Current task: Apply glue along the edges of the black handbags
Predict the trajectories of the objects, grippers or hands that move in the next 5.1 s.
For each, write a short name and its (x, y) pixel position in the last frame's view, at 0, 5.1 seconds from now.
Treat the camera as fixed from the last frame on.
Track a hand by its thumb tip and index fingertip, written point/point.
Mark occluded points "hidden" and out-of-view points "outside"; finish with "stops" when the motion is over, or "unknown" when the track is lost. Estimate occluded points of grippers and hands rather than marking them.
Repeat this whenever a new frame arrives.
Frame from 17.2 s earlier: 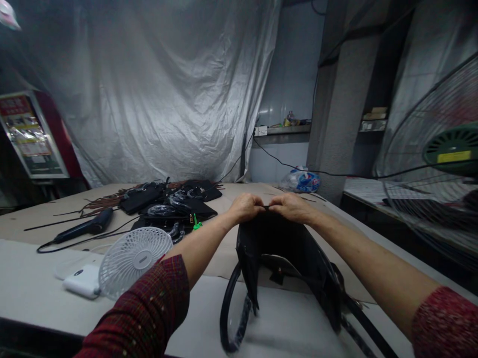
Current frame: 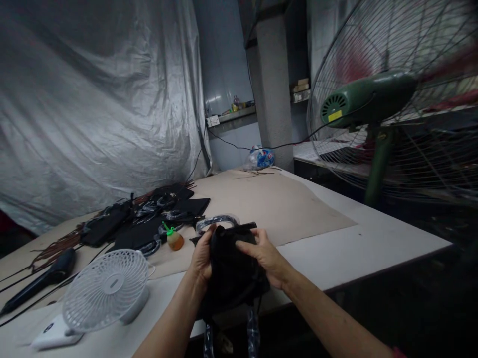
black handbag: (232, 271) (237, 244)
left hand: (223, 221)/(233, 232) (241, 225)/(238, 218)

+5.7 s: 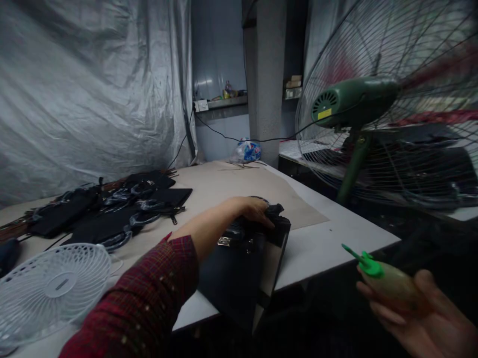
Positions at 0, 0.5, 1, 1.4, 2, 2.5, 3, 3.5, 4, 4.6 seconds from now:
black handbag: (243, 264) (250, 272) (259, 280) stops
glue bottle with green nozzle: (388, 284) (370, 280) (345, 247) (329, 242) (325, 238) (324, 239) (319, 241) (323, 242) (324, 248) (330, 246)
left hand: (272, 230)/(266, 226) (275, 244)/(272, 241) (278, 244)/(274, 240) stops
right hand: (402, 265)/(379, 268) (376, 272)/(370, 263) (337, 243)/(341, 234) (321, 237)/(327, 230) (321, 236)/(324, 229) (317, 237)/(319, 231) (314, 241)/(317, 236) (318, 241)/(319, 235) (320, 245)/(323, 239) (321, 242)/(324, 236)

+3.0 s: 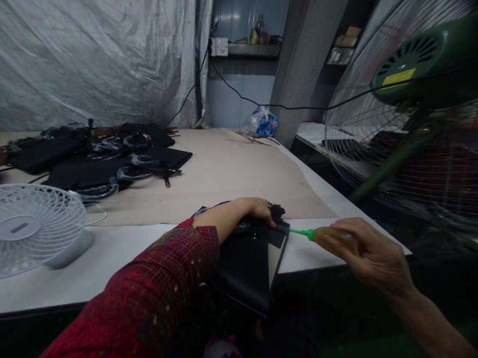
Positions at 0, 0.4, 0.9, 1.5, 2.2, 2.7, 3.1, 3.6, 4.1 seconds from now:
glue bottle with green nozzle: (332, 239) (335, 241) (333, 247) (339, 246) (334, 254) (343, 256) (336, 252) (337, 258) (339, 281)
right hand: (325, 238)/(329, 232) (329, 238)/(332, 232) (329, 243)/(332, 237) (331, 240)/(334, 234) (329, 248)/(332, 241) (337, 251)/(340, 244) (335, 251)/(339, 244) (331, 256)/(334, 247) (332, 270)/(332, 262)

